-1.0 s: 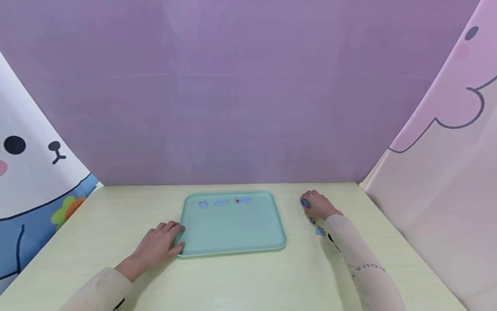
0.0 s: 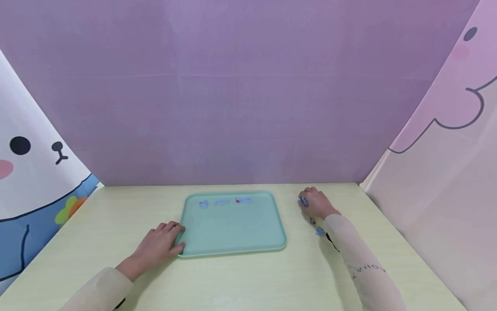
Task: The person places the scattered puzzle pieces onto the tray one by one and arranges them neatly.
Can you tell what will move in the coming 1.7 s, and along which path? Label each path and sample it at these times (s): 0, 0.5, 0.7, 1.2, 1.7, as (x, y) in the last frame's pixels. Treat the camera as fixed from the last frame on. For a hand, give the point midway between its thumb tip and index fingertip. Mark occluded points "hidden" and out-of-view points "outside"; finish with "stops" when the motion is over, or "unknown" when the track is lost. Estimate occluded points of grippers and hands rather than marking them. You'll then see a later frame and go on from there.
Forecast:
small blue puzzle piece: (304, 201) (293, 199) (288, 199) (275, 199) (266, 199)
right hand: (299, 204) (289, 201) (282, 201) (271, 200) (262, 201)

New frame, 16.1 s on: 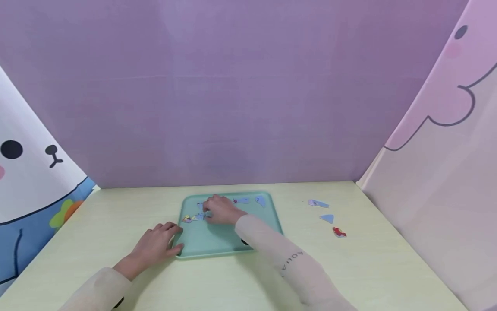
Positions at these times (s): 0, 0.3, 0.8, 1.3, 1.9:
right hand: (203, 217) (214, 217) (234, 216) (256, 214) (281, 208)

